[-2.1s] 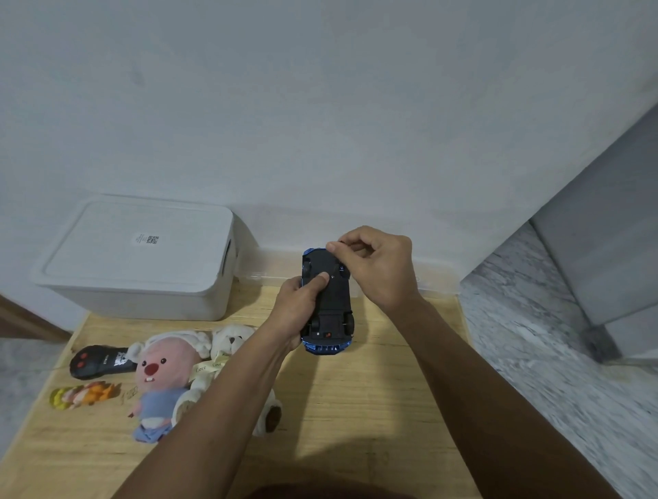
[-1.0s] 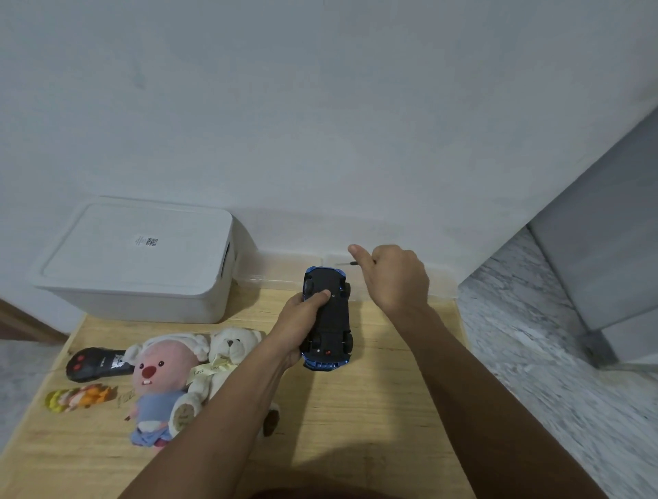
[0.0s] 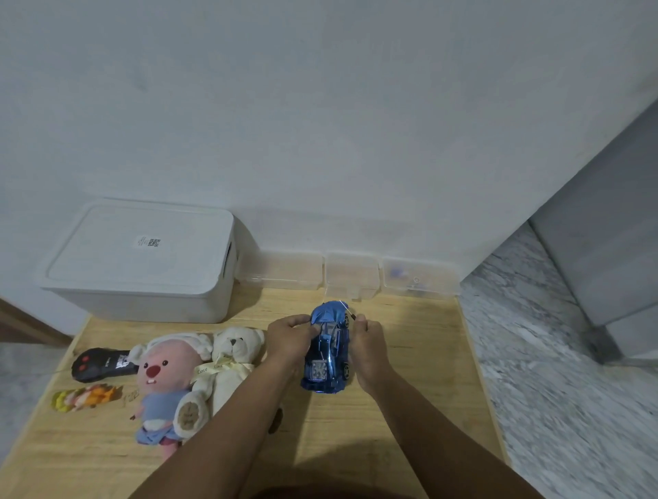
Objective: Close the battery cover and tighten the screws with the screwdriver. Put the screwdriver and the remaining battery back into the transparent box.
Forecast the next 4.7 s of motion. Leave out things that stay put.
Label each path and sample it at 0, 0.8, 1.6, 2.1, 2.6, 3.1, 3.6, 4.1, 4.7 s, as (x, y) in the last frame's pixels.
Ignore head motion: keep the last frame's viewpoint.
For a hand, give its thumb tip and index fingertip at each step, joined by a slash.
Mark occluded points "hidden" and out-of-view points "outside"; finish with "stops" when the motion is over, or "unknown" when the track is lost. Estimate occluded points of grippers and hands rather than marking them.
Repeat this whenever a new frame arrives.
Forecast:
blue toy car: (328, 348) (326, 362) (324, 368) stops
small screwdriver: (350, 312) (353, 315) (327, 287) (315, 275) (288, 267) (288, 267) (288, 267) hidden hidden
long transparent box with hinged lid: (281, 270) (281, 270) (286, 263) (285, 257) (286, 254) (286, 260) (286, 262) (291, 268) (291, 268)
left hand: (317, 329)/(313, 321) (311, 329)/(313, 330) (282, 267)/(276, 278) (281, 249)/(275, 260) (275, 242)/(274, 245) (270, 283)/(263, 260) (270, 306)/(263, 268) (302, 302)/(302, 261) (314, 307)/(312, 267)
right hand: (356, 315)/(347, 330) (361, 316)/(355, 324) (330, 302)/(326, 293) (325, 289)/(317, 279) (320, 271)/(312, 261) (315, 277)/(308, 267) (318, 294)/(304, 277) (351, 288)/(351, 268) (359, 297)/(356, 277)

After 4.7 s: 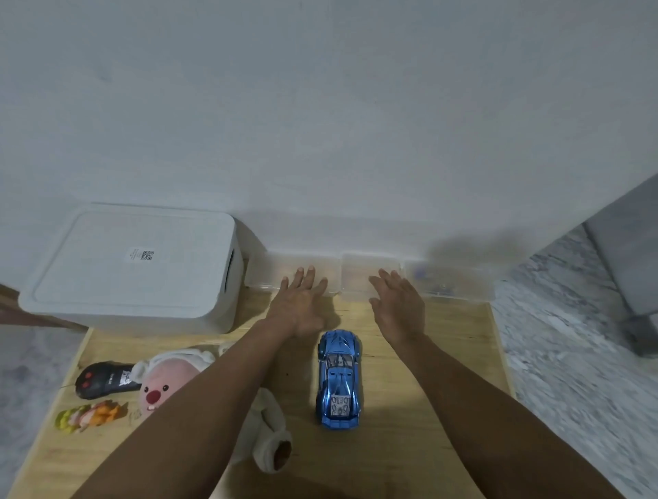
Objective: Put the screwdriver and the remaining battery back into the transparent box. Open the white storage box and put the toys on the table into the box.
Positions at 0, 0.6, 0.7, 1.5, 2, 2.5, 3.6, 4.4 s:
left hand: (327, 319)/(325, 271) (329, 319)/(328, 270) (322, 314)/(325, 268) (211, 358)/(201, 331) (28, 351)/(18, 361) (6, 304)/outside (35, 294)/(15, 297) (54, 300)/(44, 298)
right hand: (377, 306)/(374, 284) (388, 312)/(378, 285) (391, 307)/(379, 282) (301, 315)/(293, 296) (220, 300)/(221, 312) (205, 268)/(228, 268) (221, 278)/(226, 278) (205, 288)/(213, 288)

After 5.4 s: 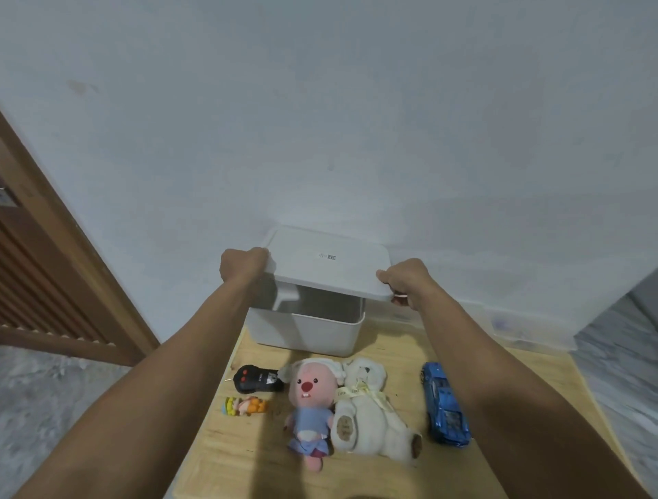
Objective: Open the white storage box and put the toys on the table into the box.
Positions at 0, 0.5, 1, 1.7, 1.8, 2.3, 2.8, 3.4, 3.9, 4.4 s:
white storage box lid: (327, 260) (447, 304) (555, 393) (575, 436) (576, 436) (562, 418) stops
pink plush in blue dress: (311, 408) (311, 408) (311, 408) (311, 408) (311, 408) (311, 408) (311, 408) (309, 412) (279, 330) (281, 262)
white teddy bear: (368, 412) (368, 412) (368, 412) (368, 412) (368, 412) (368, 412) (368, 412) (364, 412) (376, 340) (326, 267)
left hand: (264, 259)/(261, 262) (395, 298)/(381, 304) (494, 395)/(479, 384) (537, 454)/(502, 434) (535, 449)/(504, 435) (463, 383)/(443, 384) (339, 371)/(324, 354) (335, 397)/(319, 367) (303, 318)/(302, 296) (301, 255)/(286, 227)
right hand: (377, 276)/(384, 277) (510, 333)/(515, 328) (627, 431)/(637, 429) (648, 472)/(645, 468) (640, 463)/(638, 458) (513, 385)/(537, 390) (388, 371)/(395, 360) (348, 397)/(361, 370) (351, 321)/(350, 296) (321, 252)/(345, 224)

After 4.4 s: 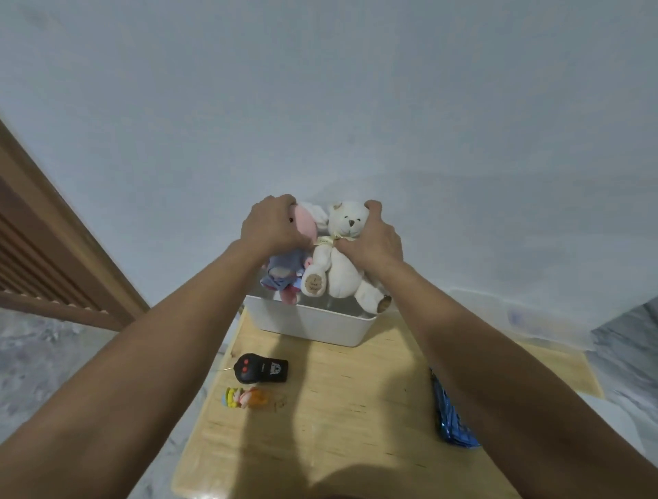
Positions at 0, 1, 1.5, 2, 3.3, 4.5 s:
pink plush in blue dress: (291, 250) (295, 281) stops
white teddy bear: (343, 259) (331, 294) (340, 283) stops
black remote control: (260, 369) (260, 369) (260, 369) (258, 371) (243, 350) (334, 304)
small yellow and orange doll: (248, 398) (248, 398) (248, 398) hidden (220, 381) (289, 271)
left hand: (313, 242)/(297, 208) (299, 284)/(293, 269) (265, 260)/(267, 253) (252, 385)/(235, 371) (240, 387)/(199, 358) (300, 289)/(286, 258)
right hand: (337, 240)/(365, 208) (332, 291)/(346, 269) (295, 275)/(297, 265) (258, 357)/(252, 349) (246, 374)/(231, 329) (347, 303)/(325, 297)

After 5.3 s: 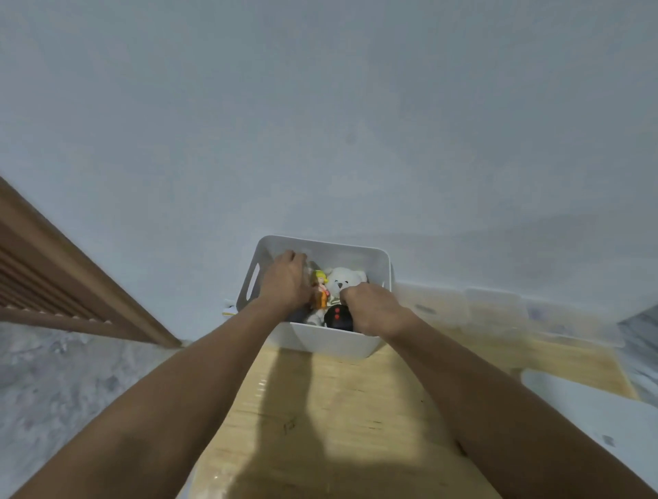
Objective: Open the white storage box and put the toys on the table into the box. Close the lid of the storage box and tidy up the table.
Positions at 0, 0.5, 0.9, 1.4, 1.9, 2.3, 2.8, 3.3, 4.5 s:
white storage box lid: (607, 427) (607, 427) (607, 427) (607, 427) (639, 459) (620, 448) (627, 396) (480, 315) (321, 281)
black remote control: (342, 318) (345, 319) (356, 319) (356, 319) (356, 319) (356, 319) (356, 319) hidden hidden
left hand: (316, 290)/(304, 259) (302, 314)/(309, 310) (341, 274)/(333, 251) (517, 343)/(505, 326) (574, 422)/(558, 414) (581, 426)/(539, 405) (557, 345)/(535, 353) (409, 278)/(398, 293) (271, 263)/(254, 249)
right hand: (346, 315)/(348, 303) (359, 315)/(350, 303) (408, 297)/(394, 290) (584, 378)/(583, 369) outside outside outside (552, 307)/(570, 331) (389, 289)/(393, 275)

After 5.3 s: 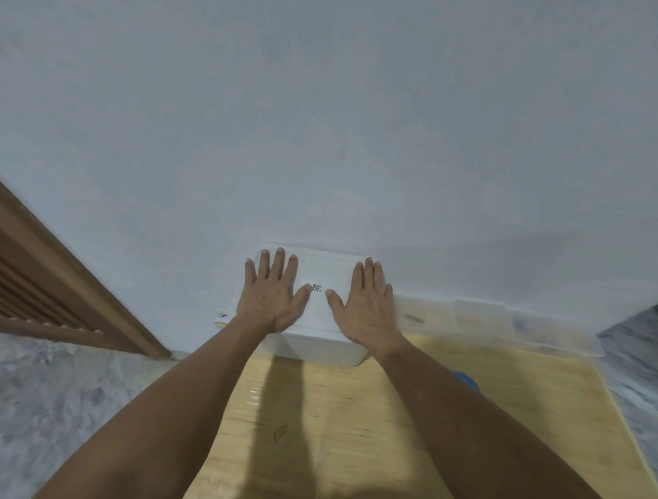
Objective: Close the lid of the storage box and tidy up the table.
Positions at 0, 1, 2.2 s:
blue toy car: (466, 385) (466, 385) (419, 444)
left hand: (306, 283)/(292, 254) (352, 347)/(348, 318) (370, 442)/(354, 380)
right hand: (332, 288)/(363, 262) (422, 326)/(432, 320) (406, 447)/(427, 405)

